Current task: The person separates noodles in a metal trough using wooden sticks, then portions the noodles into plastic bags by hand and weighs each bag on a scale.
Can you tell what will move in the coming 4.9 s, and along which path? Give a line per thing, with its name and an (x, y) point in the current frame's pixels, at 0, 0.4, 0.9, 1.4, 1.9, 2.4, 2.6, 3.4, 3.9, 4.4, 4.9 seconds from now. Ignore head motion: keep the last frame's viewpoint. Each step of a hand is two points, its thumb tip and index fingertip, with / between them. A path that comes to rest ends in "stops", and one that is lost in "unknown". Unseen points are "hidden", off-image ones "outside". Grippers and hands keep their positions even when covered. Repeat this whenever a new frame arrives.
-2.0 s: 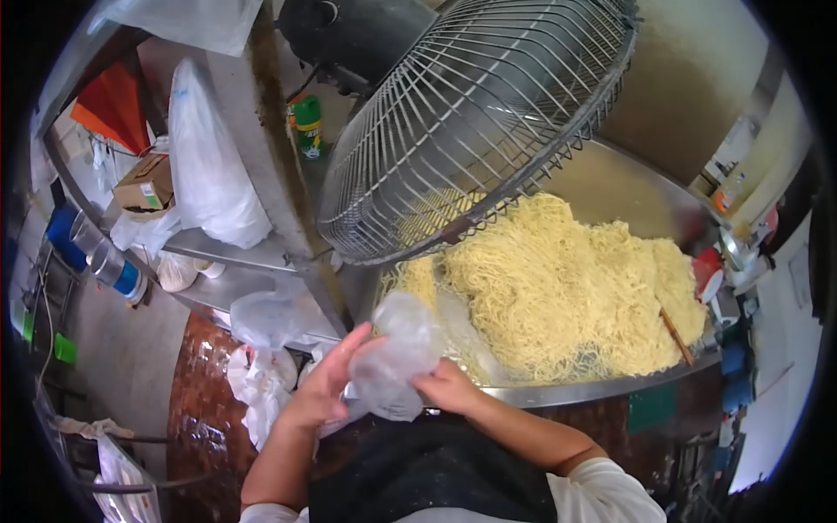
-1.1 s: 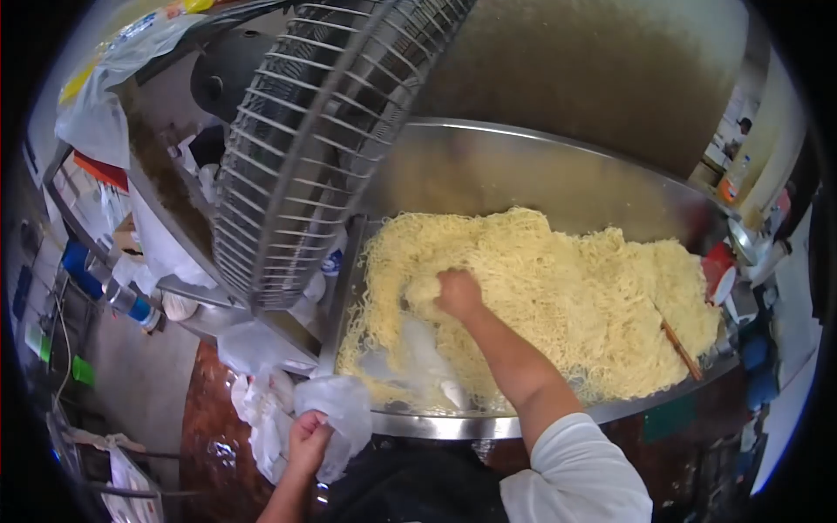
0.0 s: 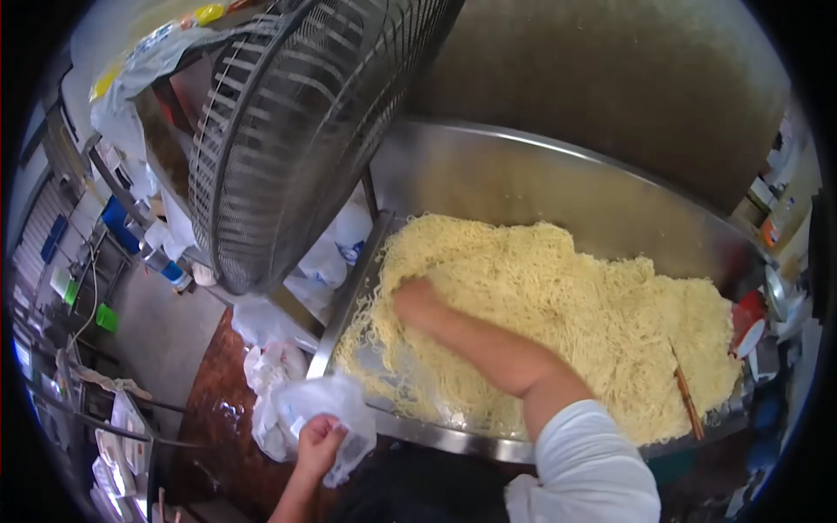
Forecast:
clear plastic bag: (330, 416) (327, 447) (337, 418) (321, 393) (330, 378) (375, 359) (407, 326) (576, 267) (438, 354) (376, 377) (408, 388)
large handful of yellow noodles: hidden (442, 239) (484, 249) (547, 255) (512, 323) (558, 342) (596, 344) (547, 276) (447, 374) (397, 374) (412, 390)
left hand: (341, 426)/(341, 430) (332, 450)/(333, 452) (355, 429)/(351, 431) (351, 412)/(350, 410) (344, 401)/(343, 397) (346, 349)/(351, 350) (367, 264)/(382, 270) (545, 324)/(533, 282) (411, 304)/(421, 303) (338, 346)/(354, 343) (407, 379)/(405, 355)
right hand: (406, 312)/(404, 302) (439, 254)/(442, 237) (493, 259)/(497, 232) (560, 256)/(563, 216) (501, 341)/(514, 324) (565, 349)/(570, 312) (601, 346)/(604, 307) (571, 266)/(547, 247) (475, 349)/(465, 310) (435, 358)/(439, 353) (404, 362)/(397, 330)

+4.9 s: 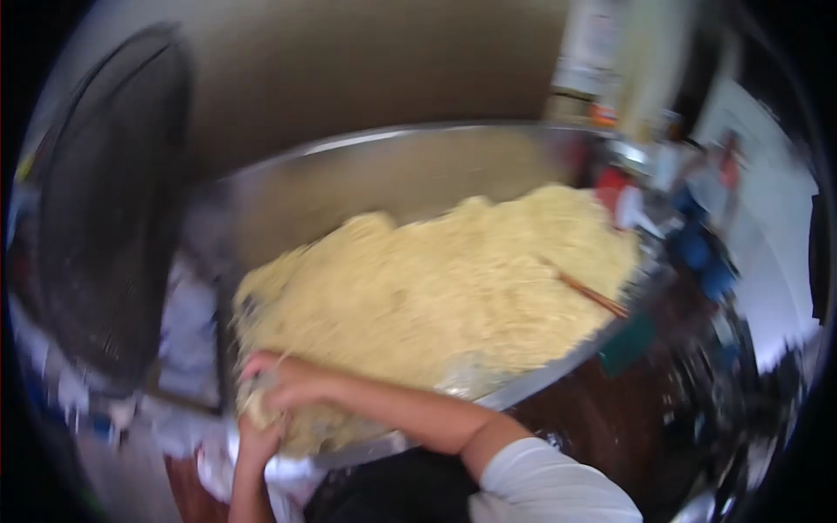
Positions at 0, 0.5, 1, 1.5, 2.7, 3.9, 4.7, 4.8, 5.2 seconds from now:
clear plastic bag: (290, 425) (289, 435) (281, 426) (288, 441) (269, 430) (279, 430) (264, 418) (270, 417) (255, 407)
large handful of yellow noodles: (294, 425) (300, 438) (296, 441) (293, 444) (276, 436) (281, 434) (263, 420) (269, 419) (257, 413)
left hand: (286, 418)/(275, 398) (280, 455)/(266, 461) (287, 434)/(279, 417) (267, 468)/(256, 470) (212, 425)/(218, 416) (245, 448)/(237, 440) (229, 398)/(236, 396) (229, 395)/(236, 393) (214, 379)/(220, 376)
right hand: (269, 404)/(249, 380) (273, 444)/(259, 413) (259, 451)/(270, 444) (296, 440)/(285, 411) (258, 432)/(240, 407) (318, 406)/(322, 399) (292, 430)/(296, 406) (311, 432)/(313, 409) (270, 397)/(293, 391)

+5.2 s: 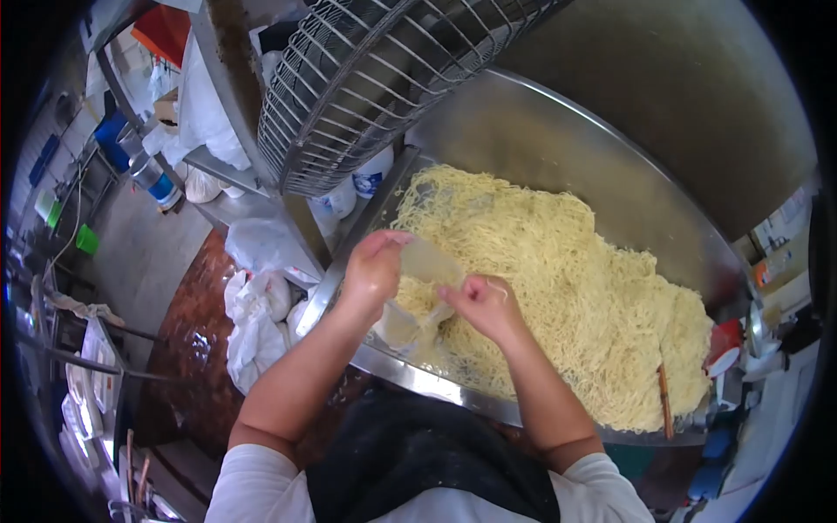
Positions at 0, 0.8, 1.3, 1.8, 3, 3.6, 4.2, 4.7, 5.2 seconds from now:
clear plastic bag: (418, 294) (402, 298) (397, 294) (398, 288) (649, 420) (718, 417) (721, 441) (704, 416) (736, 404)
large handful of yellow noodles: (416, 301) (399, 303) (395, 300) (397, 288) (631, 410) (707, 418) (707, 444) (693, 416) (725, 406)
left hand: (402, 240)/(409, 242) (390, 257)/(398, 264) (389, 255)/(396, 248) (377, 248)/(386, 248) (672, 381)/(677, 375) (729, 415)/(731, 414) (728, 429)/(730, 420) (720, 407)/(716, 401) (755, 390)/(754, 389)
right hand: (444, 295)/(460, 303) (406, 273)/(419, 275) (401, 287)/(403, 286) (434, 277)/(442, 275) (692, 439)/(690, 435) (712, 441)/(714, 422) (750, 444)/(747, 441) (711, 426)/(709, 421) (749, 403)/(748, 401)

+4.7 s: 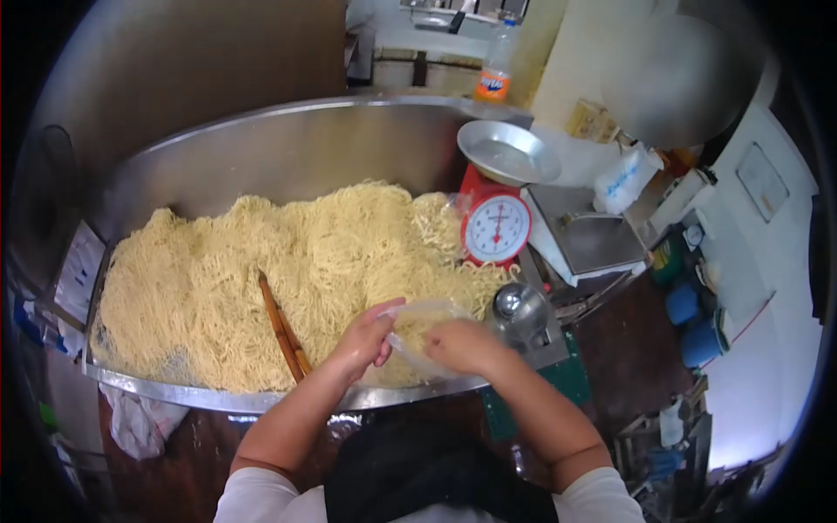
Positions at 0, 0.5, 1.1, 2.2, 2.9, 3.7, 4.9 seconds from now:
clear plastic bag: (429, 337) (455, 295) (529, 119) (523, 133) stops
large handful of yellow noodles: (421, 343) (442, 310) (518, 137) (512, 150) stops
small handful of yellow noodles: hidden hidden hidden (129, 320) (90, 247) (125, 269) (237, 99)
left hand: (396, 316)/(406, 307) (418, 240)/(433, 238) (511, 68)/(513, 67) (135, 311)/(127, 311) (86, 236)/(87, 235) (117, 287)/(123, 265) (177, 239)/(174, 230)
right hand: (430, 353)/(435, 345) (517, 266)/(510, 264) (594, 98)/(587, 96) (523, 183)/(518, 181) (149, 250)/(154, 234) (113, 268)/(119, 266) (235, 75)/(236, 80)

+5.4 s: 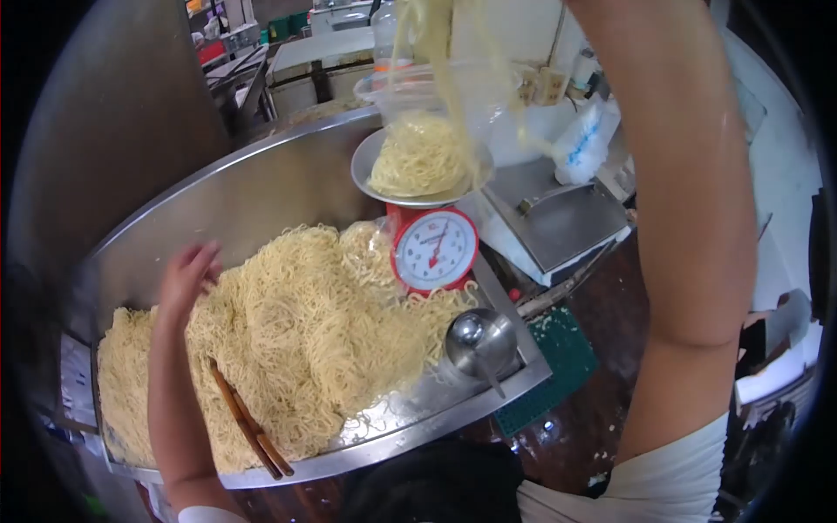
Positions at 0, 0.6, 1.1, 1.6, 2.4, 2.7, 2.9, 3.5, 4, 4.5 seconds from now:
small handful of yellow noodles: (432, 33) outside (422, 102) (456, 115) hidden hidden hidden hidden hidden hidden
small handful of yellow noodles: hidden hidden hidden hidden hidden hidden (144, 413) (59, 374) (95, 379) (117, 326)
left hand: (199, 268)/(202, 273) (397, 107)/(389, 101) (377, 106)/(379, 103) (389, 104)/(385, 105) (268, 229)/(249, 212) (142, 388)/(141, 388) (147, 414)/(143, 412) (45, 355)/(50, 358) (92, 393)/(87, 376) (131, 383)/(142, 387)

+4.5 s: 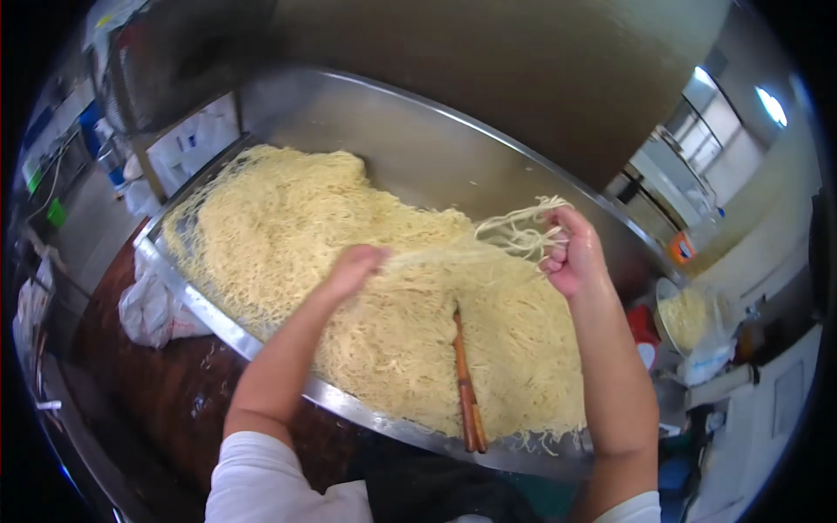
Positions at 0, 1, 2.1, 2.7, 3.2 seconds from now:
clear plastic bag: (693, 320) (693, 320) (696, 318) (703, 318) (619, 419)
large handful of yellow noodles: (683, 319) (683, 319) (683, 325) (695, 326) (594, 432)
small handful of yellow noodles: (521, 235) (769, 289) hidden hidden hidden
left hand: (385, 256)/(379, 267) (567, 297)/(558, 273) (714, 310)/(705, 297) (719, 284)/(718, 285) (629, 408)/(632, 403)
right hand: (557, 208)/(552, 218) (792, 261)/(787, 266) (722, 316)/(721, 308) (746, 296)/(741, 294) (663, 389)/(660, 385)

